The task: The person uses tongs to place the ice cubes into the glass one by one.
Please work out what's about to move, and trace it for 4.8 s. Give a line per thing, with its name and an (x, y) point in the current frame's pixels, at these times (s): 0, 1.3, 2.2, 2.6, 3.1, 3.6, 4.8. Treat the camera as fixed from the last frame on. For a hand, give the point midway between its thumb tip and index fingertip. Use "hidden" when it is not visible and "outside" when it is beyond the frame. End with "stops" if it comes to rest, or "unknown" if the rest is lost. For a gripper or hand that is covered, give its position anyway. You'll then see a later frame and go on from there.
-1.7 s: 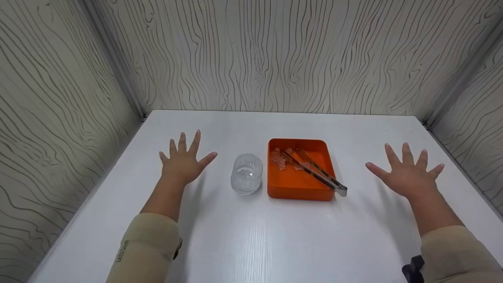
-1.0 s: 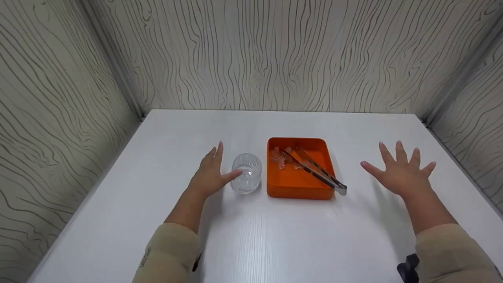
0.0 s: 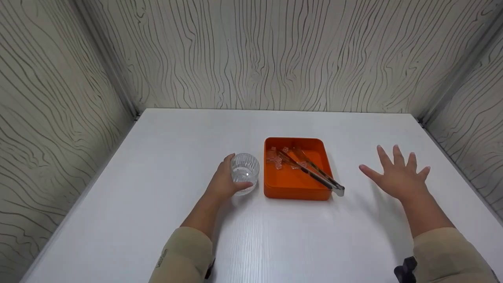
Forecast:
ribbed clear glass: (244, 173) (243, 186) (262, 204) (277, 209) (289, 211) stops
metal tongs: (311, 170) (311, 170) (311, 170) (311, 170) (311, 170) (310, 168) (317, 157)
left hand: (249, 176) (248, 188) (270, 208) (284, 213) (296, 215) stops
right hand: (376, 163) (358, 164) unknown

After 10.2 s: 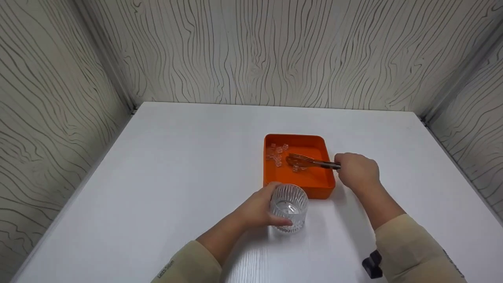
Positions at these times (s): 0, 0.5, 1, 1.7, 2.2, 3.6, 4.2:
metal tongs: (319, 164) (323, 163) (326, 162) (334, 156) (331, 164) (325, 193) (324, 190)
small clear ice cube: (292, 163) (293, 160) (296, 157) (299, 151) (291, 162) hidden hidden
right hand: (345, 177) (347, 177) (350, 175) (361, 170) (360, 176) (352, 200) (349, 200)

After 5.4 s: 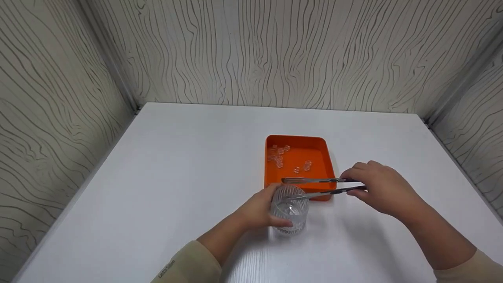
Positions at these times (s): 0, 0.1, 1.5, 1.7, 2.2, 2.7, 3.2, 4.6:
metal tongs: (325, 187) (327, 181) (323, 167) (323, 167) (322, 168) (322, 168) (325, 165) (327, 174)
right hand: (350, 195) (352, 191) (348, 175) (348, 175) (347, 177) (347, 177) (351, 173) (355, 183)

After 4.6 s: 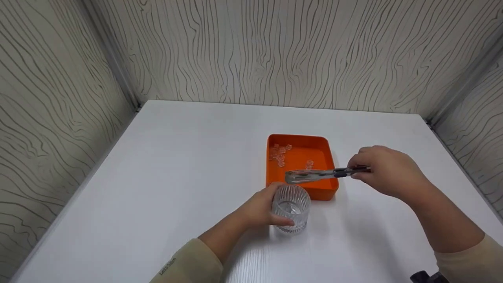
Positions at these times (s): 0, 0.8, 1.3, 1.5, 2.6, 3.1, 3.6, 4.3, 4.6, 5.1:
metal tongs: (329, 174) (325, 189) (326, 188) (326, 186) (336, 163) (334, 166) (332, 167) stops
small clear ice cube: (292, 177) (290, 199) hidden hidden hidden hidden hidden hidden hidden hidden
right hand: (358, 183) (353, 195) (351, 195) (350, 193) (364, 175) (360, 178) (358, 179) (355, 179) stops

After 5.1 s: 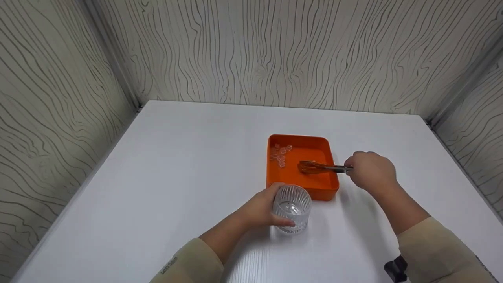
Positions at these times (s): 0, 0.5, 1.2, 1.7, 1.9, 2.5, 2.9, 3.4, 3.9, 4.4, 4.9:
metal tongs: (329, 168) (332, 168) (336, 162) (337, 161) (336, 162) (331, 172) (330, 183) (329, 185) (329, 185) (336, 167) (338, 159)
small clear ice cube: (306, 167) (306, 167) (307, 160) (305, 159) (302, 161) (293, 174) (292, 187) (292, 191) hidden hidden hidden
right hand: (354, 179) (357, 178) (363, 174) (365, 173) (364, 175) (359, 184) (358, 193) (357, 194) (357, 193) (363, 178) (364, 174)

